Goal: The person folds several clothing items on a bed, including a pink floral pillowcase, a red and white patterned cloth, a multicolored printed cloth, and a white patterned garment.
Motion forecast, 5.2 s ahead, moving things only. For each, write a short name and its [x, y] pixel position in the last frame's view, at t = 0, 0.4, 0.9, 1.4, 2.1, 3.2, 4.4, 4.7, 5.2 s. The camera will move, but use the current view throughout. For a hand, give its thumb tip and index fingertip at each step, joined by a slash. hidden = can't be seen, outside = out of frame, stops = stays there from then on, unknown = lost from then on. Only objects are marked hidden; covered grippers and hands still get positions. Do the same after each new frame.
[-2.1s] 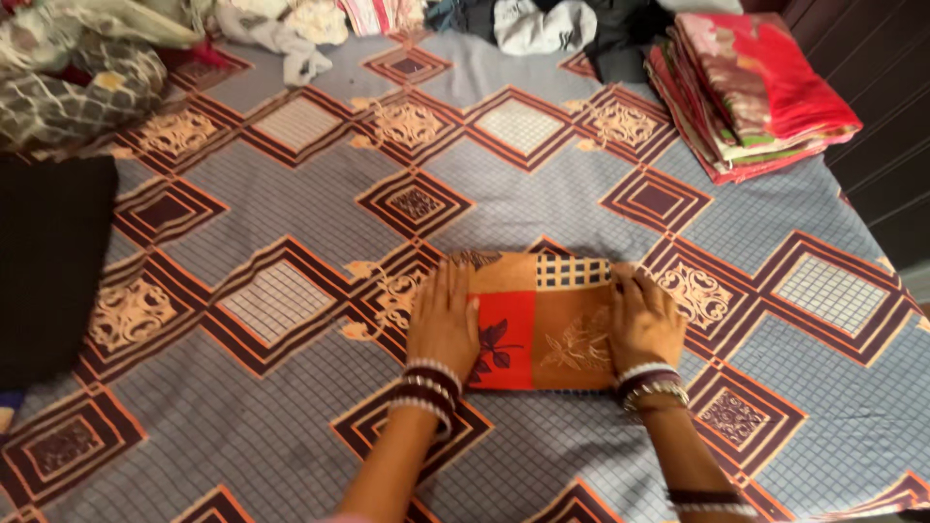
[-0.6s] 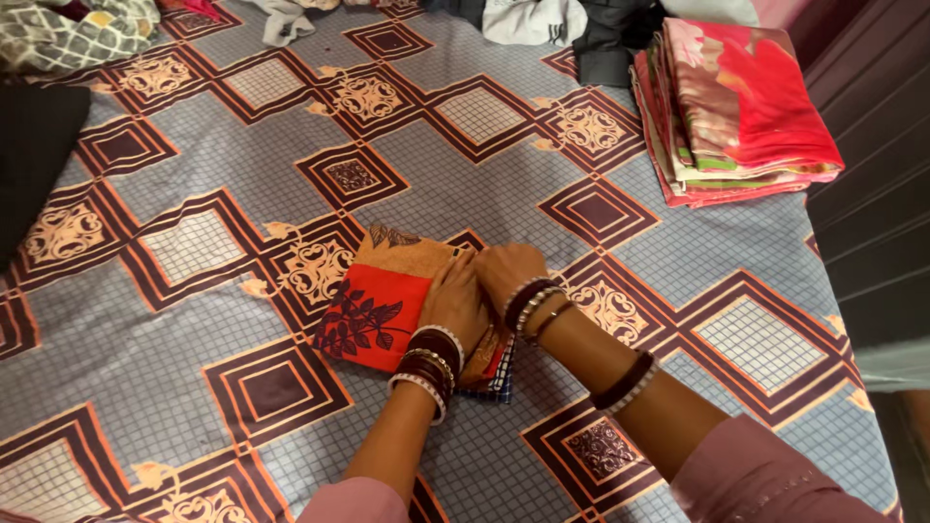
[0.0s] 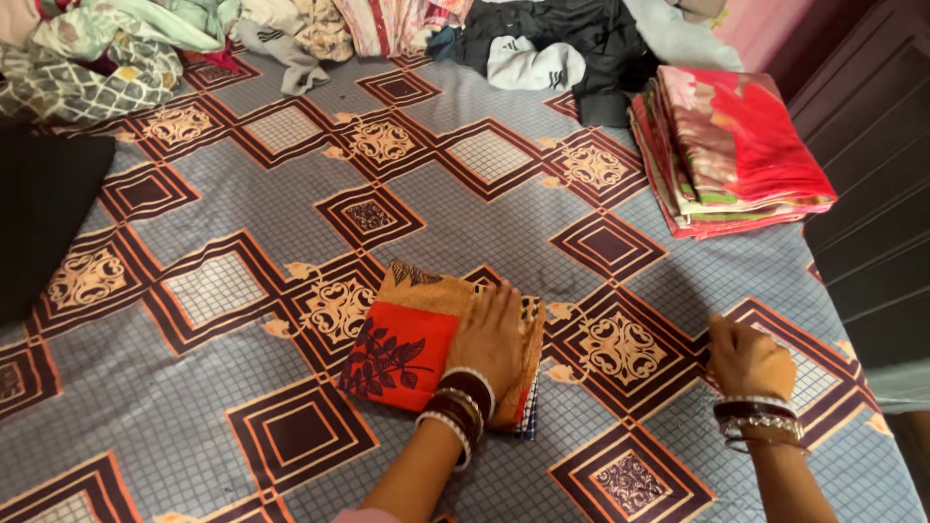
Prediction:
red and brown patchwork cloth: [443, 346] [445, 332] [451, 317] [466, 331] [765, 80] [730, 122] stops
white dinosaur-print shorts: [320, 26] [320, 26] [320, 26] [320, 26] [320, 26] [320, 26] [320, 26] [320, 26] [323, 6]
left hand: [525, 331]/[517, 290] [465, 307]/[461, 265] [406, 290]/[387, 258] [413, 290]/[386, 270] [562, 228]/[560, 196] [527, 256]/[526, 232] [292, 180]/[291, 154] [293, 165]/[292, 142] [291, 158]/[290, 136]
right hand: [707, 325]/[716, 339] [468, 333]/[476, 300] [501, 317]/[539, 276] [531, 327]/[525, 306] [815, 99]/[792, 87] [527, 340]/[550, 291] [343, 165]/[347, 137] [345, 86]/[359, 68] [341, 38]/[348, 10]

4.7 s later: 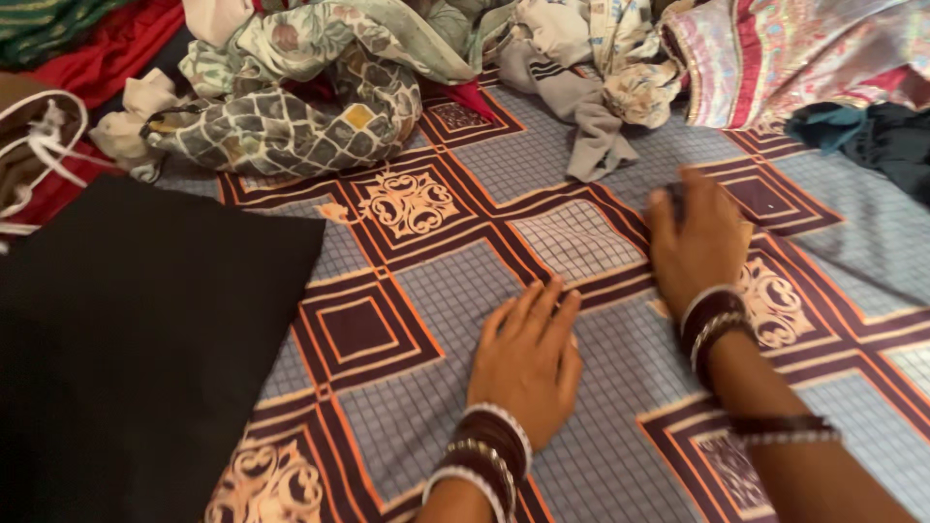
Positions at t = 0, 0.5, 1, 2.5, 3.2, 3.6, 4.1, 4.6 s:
white dinosaur-print shorts: [631, 58] [619, 40] [658, 111] outside hidden outside outside outside
left hand: [571, 345]/[567, 294] [568, 330]/[566, 283] [558, 351]/[559, 303] outside unknown
right hand: [656, 196]/[682, 167] [628, 94]/[656, 51] [625, 224]/[629, 194] outside unknown

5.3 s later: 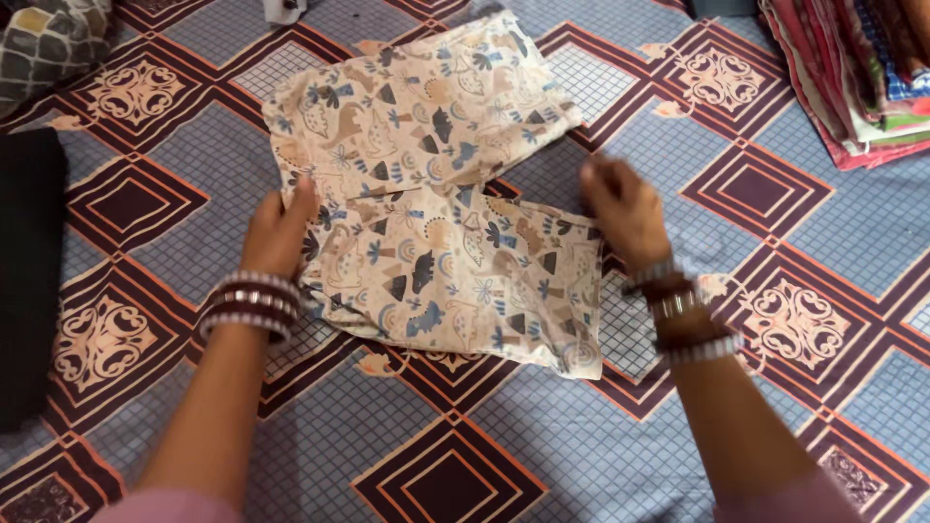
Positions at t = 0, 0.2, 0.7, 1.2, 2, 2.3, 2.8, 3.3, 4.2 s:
white dinosaur-print shorts: [436, 196] [430, 202] [444, 270] [449, 357] [449, 337] [472, 300] [456, 281] [464, 287] [481, 415]
left hand: [307, 178]/[309, 205] [301, 210]/[316, 229] [307, 303]/[296, 299] [300, 416]/[265, 394] [419, 370]/[417, 317] [385, 282]/[379, 238] [375, 268]/[368, 227] [370, 274]/[364, 230] [308, 340]/[304, 303]
right hand: [589, 172]/[593, 164] [559, 256]/[579, 228] [654, 337]/[677, 275] [641, 463]/[654, 402] [474, 361]/[471, 308] [508, 219]/[510, 183] [466, 169]/[452, 123] [483, 127]/[498, 96] [669, 413]/[658, 387]

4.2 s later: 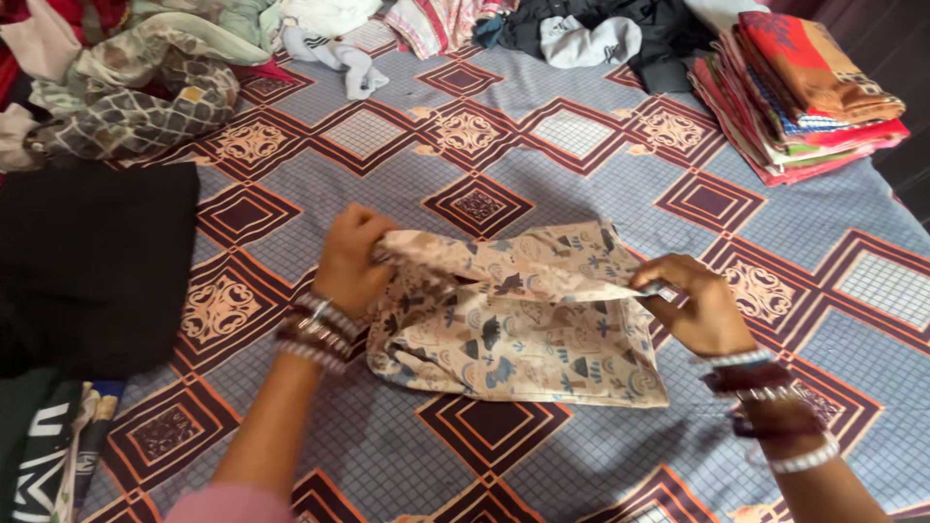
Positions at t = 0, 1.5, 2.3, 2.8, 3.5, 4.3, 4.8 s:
white dinosaur-print shorts: [516, 312] [496, 311] [586, 284] [611, 291] [607, 289] [533, 303] [535, 290]
left hand: [394, 264]/[395, 233] [532, 283]/[530, 245] [565, 214]/[558, 202] [601, 281]/[592, 246] [625, 316]/[613, 289] [502, 258]/[487, 248] [488, 252]/[465, 218]
right hand: [647, 305]/[636, 285] [600, 305]/[600, 271] [682, 292]/[699, 257] [623, 302]/[635, 265] [716, 284]/[716, 272] [559, 380]/[562, 301] [589, 354]/[574, 326]

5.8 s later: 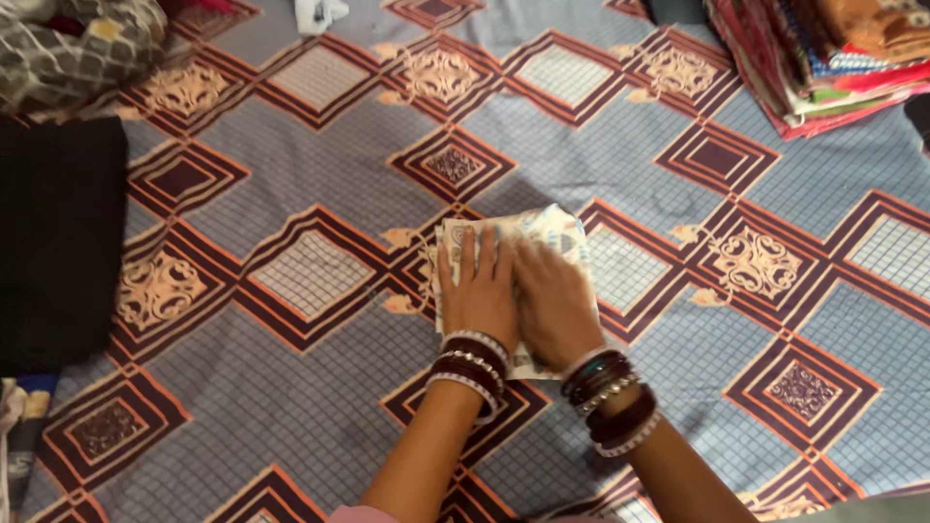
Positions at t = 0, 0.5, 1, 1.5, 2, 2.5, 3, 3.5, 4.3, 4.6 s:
white dinosaur-print shorts: [513, 293] [510, 310] [515, 335] [528, 272] [495, 314] [490, 275] [499, 292] [503, 295] [502, 295] [499, 302]
left hand: [515, 275]/[502, 232] [490, 315]/[452, 259] [478, 297]/[531, 221] [468, 217]/[470, 194] [408, 365]/[442, 323] [494, 265]/[486, 219] [436, 293]/[417, 253] [458, 302]/[428, 292] [432, 297]/[404, 275] [525, 380]/[523, 320]
right hand: [516, 288]/[515, 245] [526, 276]/[551, 230] [539, 324]/[563, 254] [609, 250]/[602, 221] [600, 390]/[537, 347] [499, 269]/[508, 222] [557, 299]/[585, 252] [529, 343]/[541, 295] [565, 319]/[592, 266] [536, 393]/[532, 337]

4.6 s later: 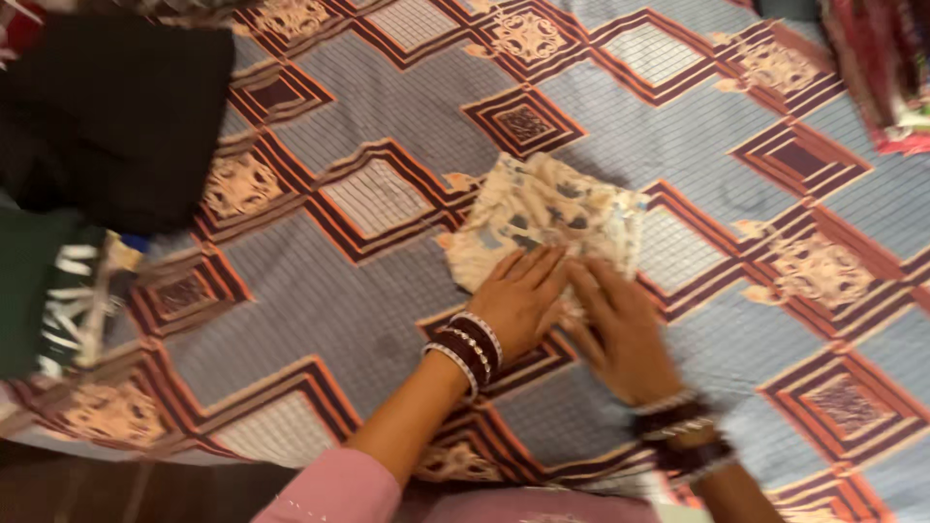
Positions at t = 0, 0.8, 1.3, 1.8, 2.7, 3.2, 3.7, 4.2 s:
white dinosaur-print shorts: [549, 232] [552, 263] [515, 284] [542, 278] [539, 297] [403, 277] outside outside
left hand: [558, 312]/[568, 256] [466, 122]/[478, 66] [525, 264]/[535, 212] [510, 260]/[504, 213] [480, 281]/[494, 276] [329, 277]/[357, 254] outside outside
right hand: [567, 321]/[575, 265] [678, 234]/[704, 199] [562, 267]/[569, 239] [571, 290]/[625, 257] [599, 273]/[568, 274] [485, 232]/[471, 234] [414, 210]/[420, 211] [417, 216]/[420, 213]

